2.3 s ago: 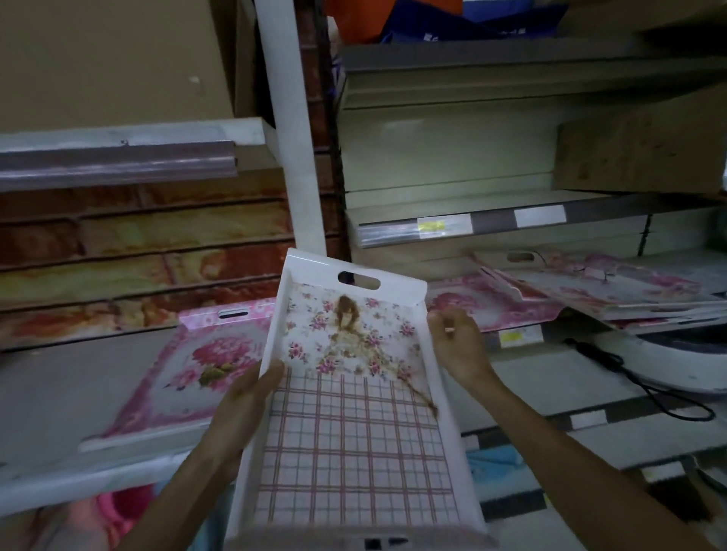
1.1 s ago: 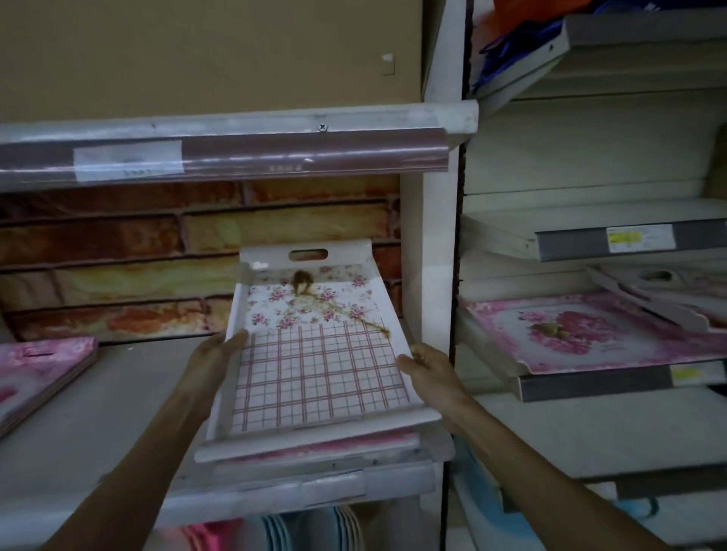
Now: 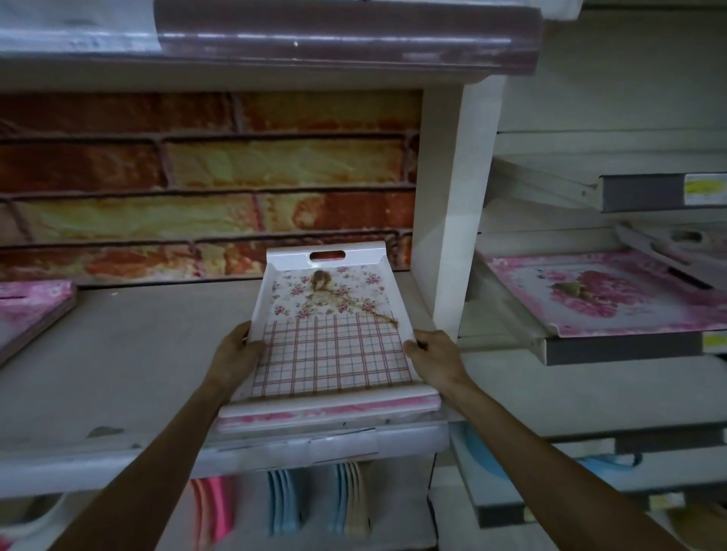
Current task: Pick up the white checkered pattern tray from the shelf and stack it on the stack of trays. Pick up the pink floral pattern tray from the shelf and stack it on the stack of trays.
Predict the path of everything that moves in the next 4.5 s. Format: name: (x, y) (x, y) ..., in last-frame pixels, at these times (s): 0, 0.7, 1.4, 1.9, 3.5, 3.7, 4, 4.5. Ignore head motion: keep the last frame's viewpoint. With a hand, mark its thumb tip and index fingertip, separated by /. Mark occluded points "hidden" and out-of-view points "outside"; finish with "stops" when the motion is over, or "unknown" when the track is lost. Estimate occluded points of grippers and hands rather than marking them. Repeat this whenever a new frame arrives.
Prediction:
white checkered tray: (329, 334) (309, 321) stops
white tray with pink magnolias: (691, 252) (691, 252) (691, 252) (707, 272) outside outside (681, 416) (503, 384)
left hand: (262, 342)/(263, 324) (274, 316)/(276, 303) (616, 335)/(638, 330) outside outside outside unknown
right hand: (413, 344)/(411, 357) (460, 326)/(452, 329) outside outside outside outside outside outside/(710, 301)

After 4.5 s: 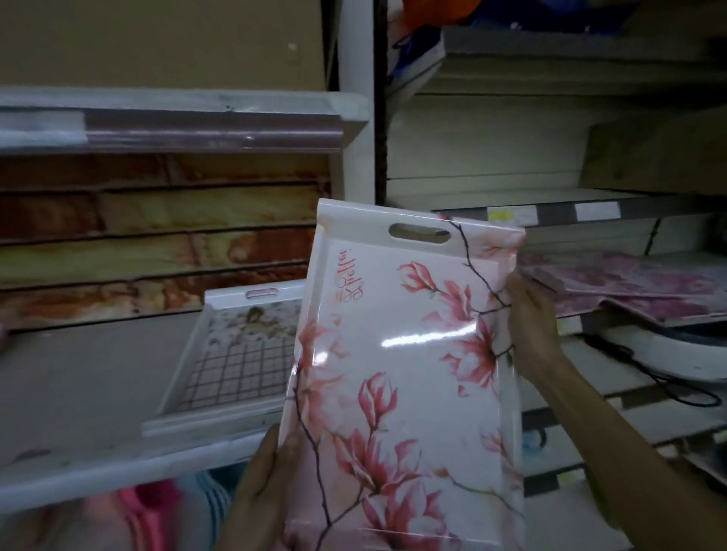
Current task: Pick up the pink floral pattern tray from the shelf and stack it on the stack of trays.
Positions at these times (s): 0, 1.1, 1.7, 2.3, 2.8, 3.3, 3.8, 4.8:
white tray with pink magnolias: (407, 381) (290, 370) (263, 305) (257, 332) (254, 348) (265, 346) stops
pink peony tray: (619, 275) (619, 275) (619, 275) (619, 275) (619, 275) (619, 275) (619, 275) (632, 258)
left hand: (310, 433)/(312, 412) (142, 441)/(174, 443) (163, 344)/(179, 346) (185, 359)/(186, 357) (184, 371)/(185, 370) (219, 335)/(231, 329) (420, 303)/(435, 301) (564, 269)/(553, 270)
right hand: (509, 278)/(491, 290) (358, 257)/(345, 271) (333, 313)/(335, 302) (327, 356)/(313, 345) (324, 364)/(310, 359) (381, 323)/(375, 319) (573, 319)/(564, 320) (653, 297)/(650, 300)

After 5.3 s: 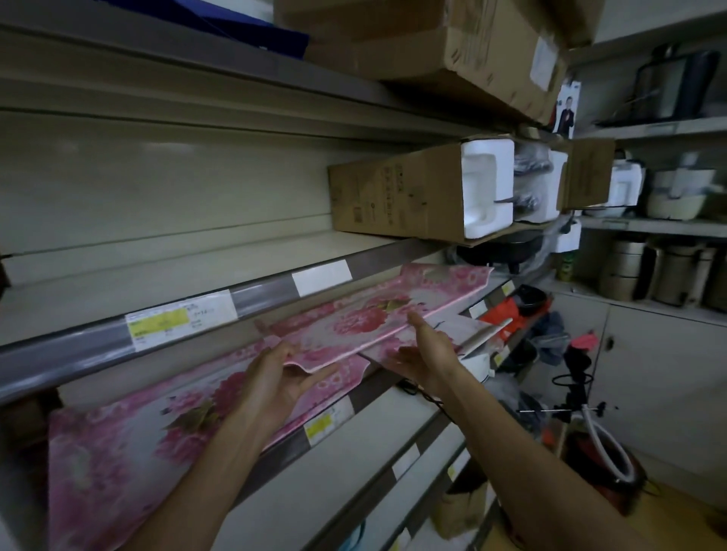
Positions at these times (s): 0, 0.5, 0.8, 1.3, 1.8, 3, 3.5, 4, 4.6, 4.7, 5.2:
pink peony tray: (375, 316) (405, 343) (442, 376) (504, 515) outside outside outside outside outside stops
left hand: (306, 354)/(301, 354) (321, 385)/(322, 355) (329, 414)/(335, 392) outside/(219, 514) outside unknown
right hand: (404, 316)/(400, 331) (448, 348)/(445, 336) (511, 383)/(500, 373) (672, 516)/(608, 504) outside outside outside outside outside outside (233, 528)/(213, 545)

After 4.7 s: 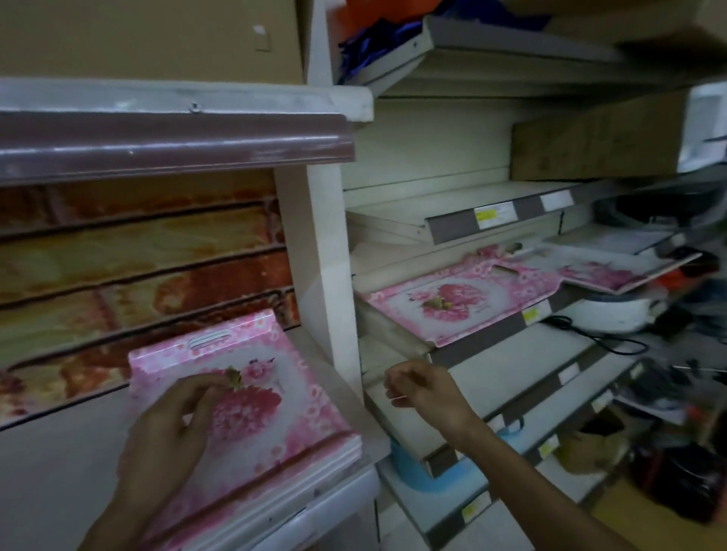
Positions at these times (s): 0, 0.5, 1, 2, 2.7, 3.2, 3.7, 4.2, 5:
pink peony tray: (454, 302) (454, 302) (454, 302) (530, 293) (556, 415) (452, 424) (311, 437) (225, 367) (237, 394)
left hand: (216, 395)/(228, 387) (433, 337)/(428, 329) (472, 321)/(456, 332) (543, 323)/(539, 323) (456, 388)/(441, 368) (341, 441)/(358, 435) (146, 532)/(185, 531) (102, 451)/(114, 455) (129, 471)/(128, 482)
right hand: (394, 377)/(388, 383) (518, 341)/(512, 344) (542, 323)/(534, 326) (562, 290)/(548, 290) (672, 379)/(639, 396) (576, 380)/(538, 378) (403, 390)/(391, 382) (327, 406)/(309, 375) (324, 421)/(307, 404)

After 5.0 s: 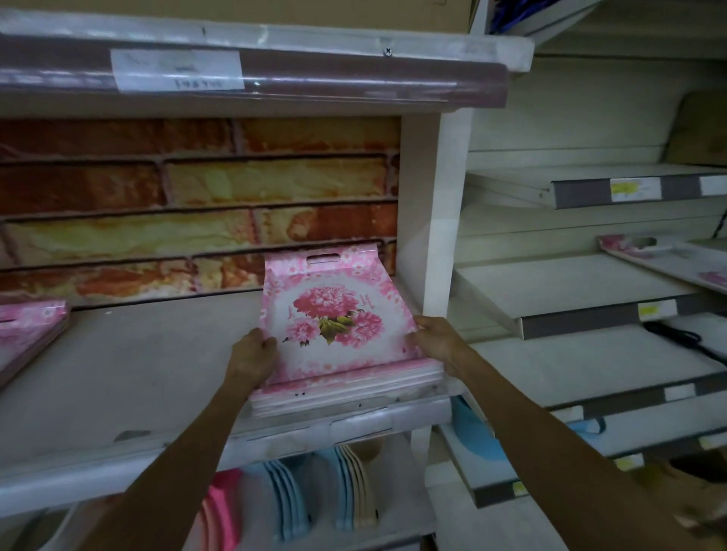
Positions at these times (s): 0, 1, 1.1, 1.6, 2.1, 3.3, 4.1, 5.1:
pink peony tray: (335, 318) (321, 324) stops
white tray with pink orchids: (682, 260) (682, 260) (682, 260) (682, 260) (682, 260) outside (704, 354) (390, 507)
left hand: (267, 340)/(264, 349) (371, 289)/(384, 293) (415, 285)/(429, 286) (630, 280)/(650, 284) (707, 274)/(723, 278) (665, 257)/(685, 254) (627, 364)/(632, 347) (210, 485)/(268, 448)
right hand: (412, 347)/(399, 332) (522, 286)/(516, 284) (569, 286)/(560, 286) outside outside outside outside (519, 414)/(491, 431)

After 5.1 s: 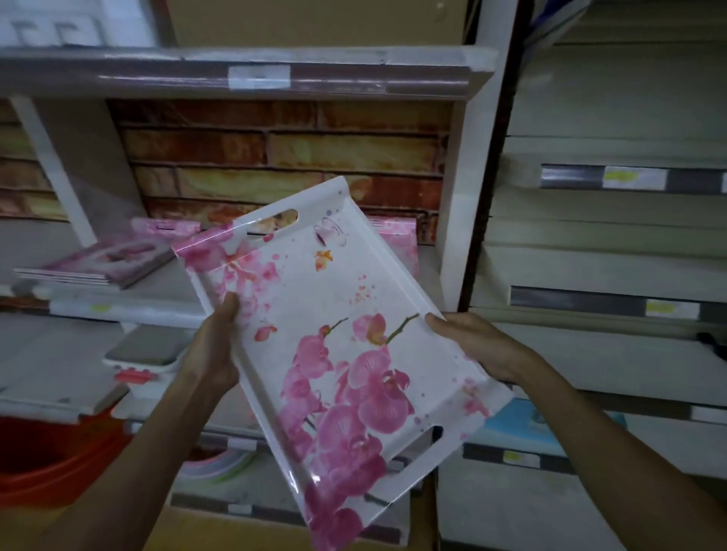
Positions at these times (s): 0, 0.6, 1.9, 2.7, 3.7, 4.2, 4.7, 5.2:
white tray with pink orchids: (335, 352) (321, 280) (366, 262) stops
stack of small pink floral trays: (111, 259) (111, 259) (111, 259) (111, 259) (111, 259) (111, 259) (119, 255) (135, 255)
left hand: (238, 295)/(271, 292) (248, 261)/(241, 252) (313, 259)/(315, 251) (284, 233)/(291, 231) (134, 250)/(147, 250) (99, 276)/(105, 269) (90, 266)/(102, 270) (113, 251)/(121, 245)
right hand: (428, 316)/(414, 329) (390, 268)/(381, 271) (414, 262)/(411, 269) (388, 221)/(387, 219) (220, 222)/(213, 220) (179, 235)/(172, 234) (178, 258)/(173, 256) (146, 235)/(142, 243)

